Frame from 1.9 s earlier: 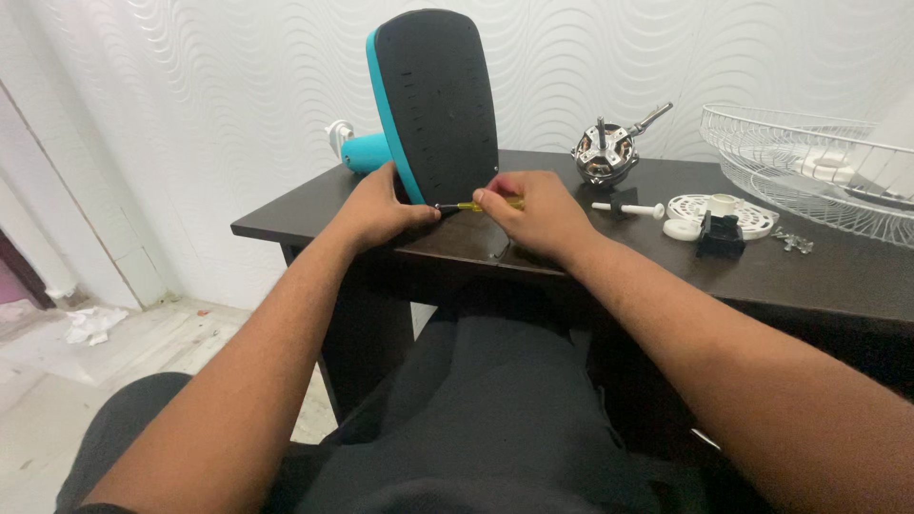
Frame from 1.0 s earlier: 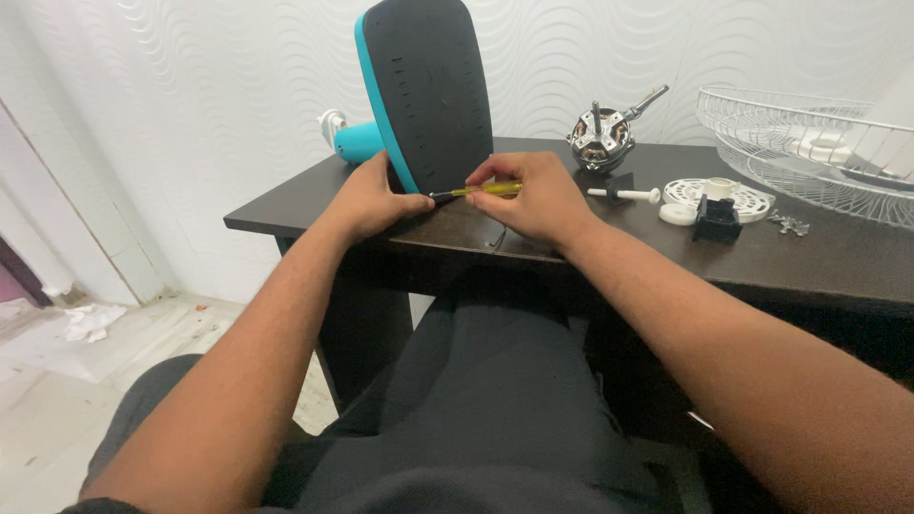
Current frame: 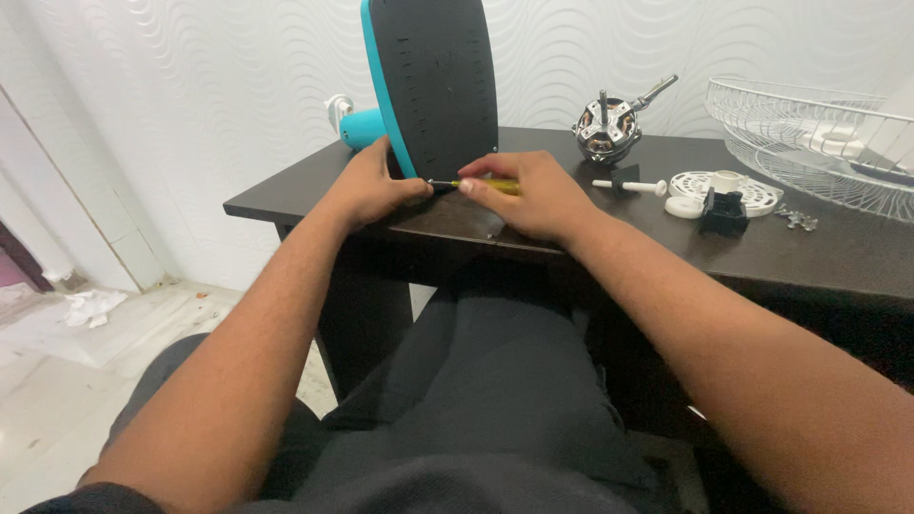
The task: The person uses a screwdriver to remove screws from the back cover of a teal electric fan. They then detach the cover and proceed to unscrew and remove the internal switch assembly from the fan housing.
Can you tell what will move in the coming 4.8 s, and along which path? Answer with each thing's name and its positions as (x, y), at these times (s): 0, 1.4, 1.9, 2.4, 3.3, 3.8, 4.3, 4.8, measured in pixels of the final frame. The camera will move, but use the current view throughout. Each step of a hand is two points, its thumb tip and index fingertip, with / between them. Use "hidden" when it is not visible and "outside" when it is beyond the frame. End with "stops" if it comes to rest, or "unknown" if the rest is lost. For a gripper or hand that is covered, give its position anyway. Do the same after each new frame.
teal fan base with dark cover: (430, 86) (438, 80) (440, 80) (444, 83) (449, 83) stops
yellow screwdriver: (483, 184) (471, 175) (470, 167) (523, 137) (539, 185) stops
small silver screw: (428, 181) (425, 181) (428, 181) (428, 181) (434, 188) (438, 192) (436, 194) (445, 189)
left hand: (426, 191)/(402, 146) (421, 190)/(407, 158) (421, 190)/(409, 157) (426, 194)/(412, 158) (432, 201)/(418, 156) stops
right hand: (464, 188)/(464, 177) (471, 175)/(474, 171) (479, 158)/(482, 158) (518, 149)/(533, 137) (442, 183)/(462, 189) (445, 189)/(457, 185) (445, 188)/(457, 187) (449, 196)/(457, 183)

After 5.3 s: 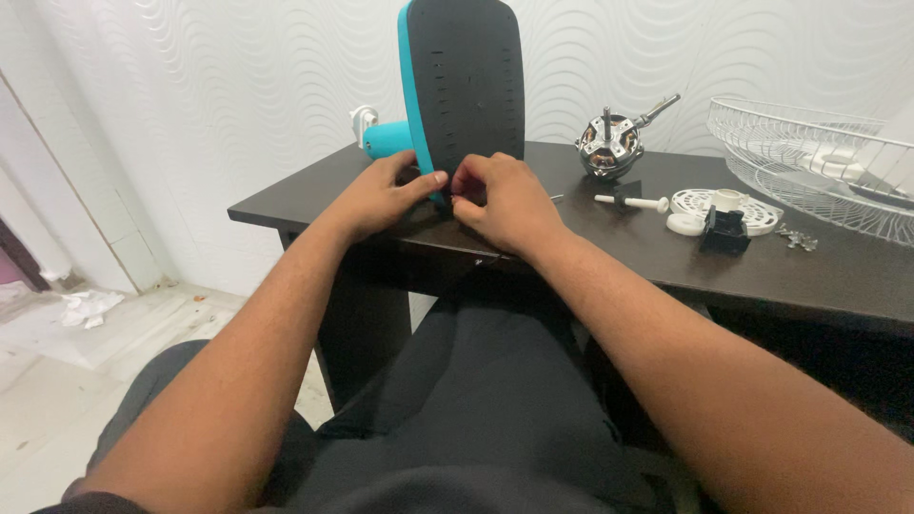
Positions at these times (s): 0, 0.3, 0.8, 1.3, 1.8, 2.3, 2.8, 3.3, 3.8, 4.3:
teal fan base with dark cover: (463, 97) (460, 95) (441, 96) (433, 95) (429, 101) (412, 97) (407, 100) (422, 95) (424, 97) (446, 100)
yellow screwdriver: (554, 197) (554, 197) (554, 197) (554, 197) (554, 197) (554, 197) (554, 197) (520, 197) (509, 189) (503, 187)
small silver screw: (453, 198) (459, 196) hidden hidden hidden (827, 249) stops
left hand: (443, 175)/(431, 166) (443, 187)/(424, 174) (414, 180)/(391, 138) (412, 181)/(394, 134) (393, 174)/(388, 130) (386, 178)/(379, 157) (362, 150)/(319, 127) (374, 131)/(326, 116) (377, 131)/(329, 114) (388, 130)/(343, 123)
right hand: (458, 203)/(464, 192) (465, 196)/(471, 186) (611, 159)/(601, 150) (869, 237)/(883, 244) (828, 259)/(848, 261) (837, 248)/(859, 249) (642, 184)/(623, 177) (495, 207)/(527, 196) (509, 205)/(509, 190) (499, 192)/(504, 177)

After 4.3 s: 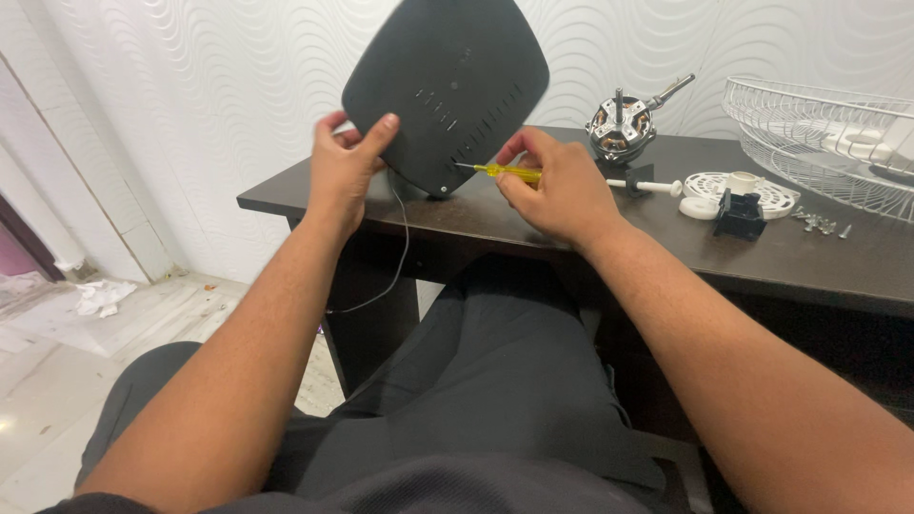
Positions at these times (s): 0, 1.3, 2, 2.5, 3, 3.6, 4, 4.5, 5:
yellow screwdriver: (503, 171) (465, 180) (467, 179) (477, 176) (470, 181) (489, 179) (488, 178) (486, 180) (477, 179)
left hand: (390, 118)/(346, 111) (433, 130)/(413, 127) (434, 130)/(407, 128) (437, 131)/(408, 133) (438, 127)/(416, 124) stops
right hand: (502, 178)/(507, 163) (479, 167)/(473, 181) (473, 167)/(472, 190) (492, 151)/(483, 176) (474, 168)/(490, 192) (461, 172)/(476, 171) (464, 181)/(482, 173) (460, 178)/(475, 166) (477, 160)/(488, 170)

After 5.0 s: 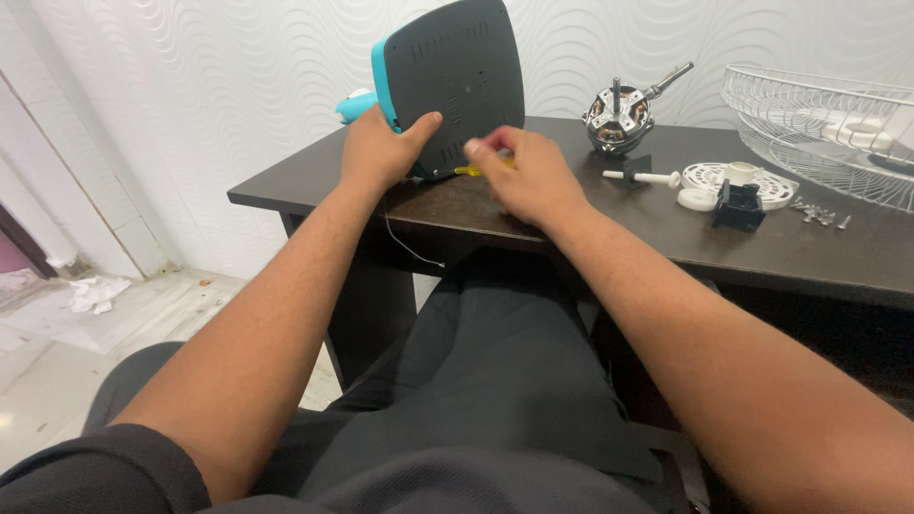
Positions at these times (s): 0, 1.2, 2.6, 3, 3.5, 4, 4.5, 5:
teal fan base with dark cover: (453, 87) (465, 87) (489, 92) stops
yellow screwdriver: (476, 170) (515, 161) hidden hidden hidden hidden hidden hidden
small silver screw: (436, 173) (448, 173) hidden (463, 189) stops
left hand: (437, 119)/(416, 113) (441, 126)/(421, 125) (470, 156)/(444, 154) stops
right hand: (474, 151)/(485, 162) (509, 165)/(502, 164) (471, 184)/(486, 187) (469, 184)/(487, 185) (472, 182)/(488, 185) (466, 179)/(487, 187) (471, 183)/(484, 184) (473, 185)/(483, 184)

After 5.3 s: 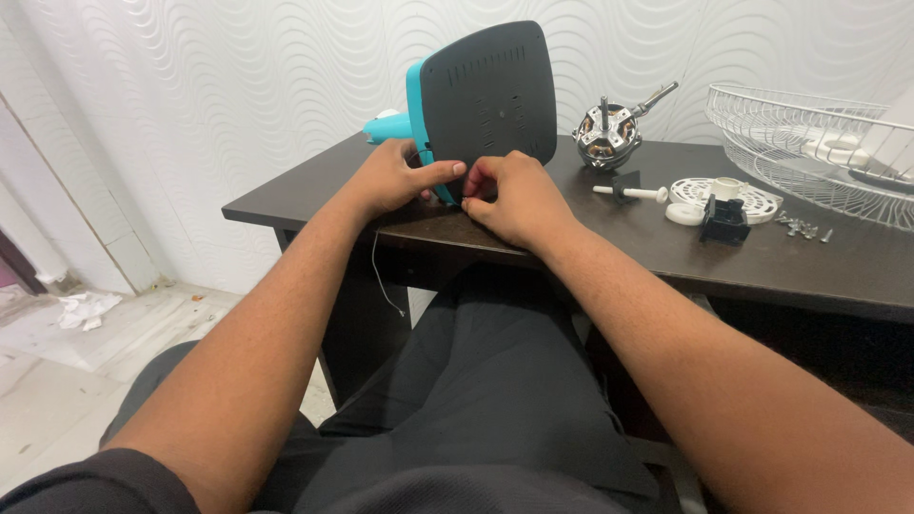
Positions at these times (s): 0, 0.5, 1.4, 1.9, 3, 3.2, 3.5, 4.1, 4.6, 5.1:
small silver screw: (461, 204) (461, 204) (462, 203) hidden hidden hidden (459, 206) (467, 185) (475, 166) (477, 167)
left hand: (463, 170)/(442, 173) (463, 169)/(447, 170) (463, 171)/(441, 172) (463, 170)/(443, 174) (465, 170)/(445, 172) (463, 169)/(438, 173) (463, 169)/(441, 174) (461, 169)/(443, 171) (456, 165)/(439, 172) (429, 151)/(413, 153)
right hand: (468, 203)/(473, 197) (466, 200)/(473, 194) (469, 202)/(473, 193) (469, 201)/(474, 195) (471, 200)/(473, 195) (474, 204)/(474, 196) (467, 201)/(474, 193) (471, 199)/(472, 192) (483, 167)/(478, 163) (481, 169)/(485, 164)

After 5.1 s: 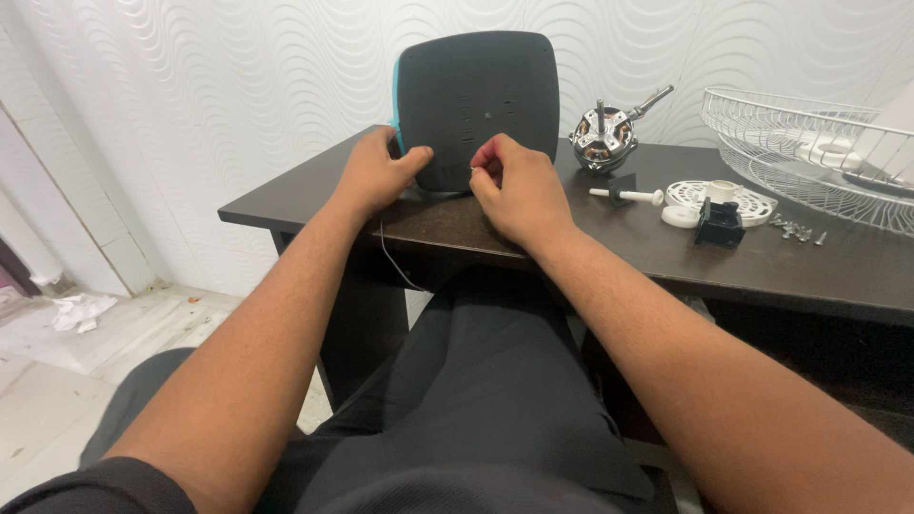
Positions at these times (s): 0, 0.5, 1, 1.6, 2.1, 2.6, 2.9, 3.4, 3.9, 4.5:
teal fan base with dark cover: (477, 113) (460, 111) (459, 109) (467, 116) stops
small silver screw: (473, 168) hidden hidden hidden hidden hidden hidden hidden hidden (820, 239)
left hand: (425, 152)/(408, 155) (394, 151)/(379, 128) (380, 149)/(371, 121) (381, 136)/(359, 114) stops
right hand: (477, 170)/(481, 165) (493, 155)/(487, 150) (641, 163)/(655, 164) (833, 249)/(844, 249) (826, 249)/(849, 238) (824, 253)/(828, 237) (830, 254)/(828, 247) (825, 250)/(826, 244) (827, 254)/(827, 245) (833, 251)/(833, 249)

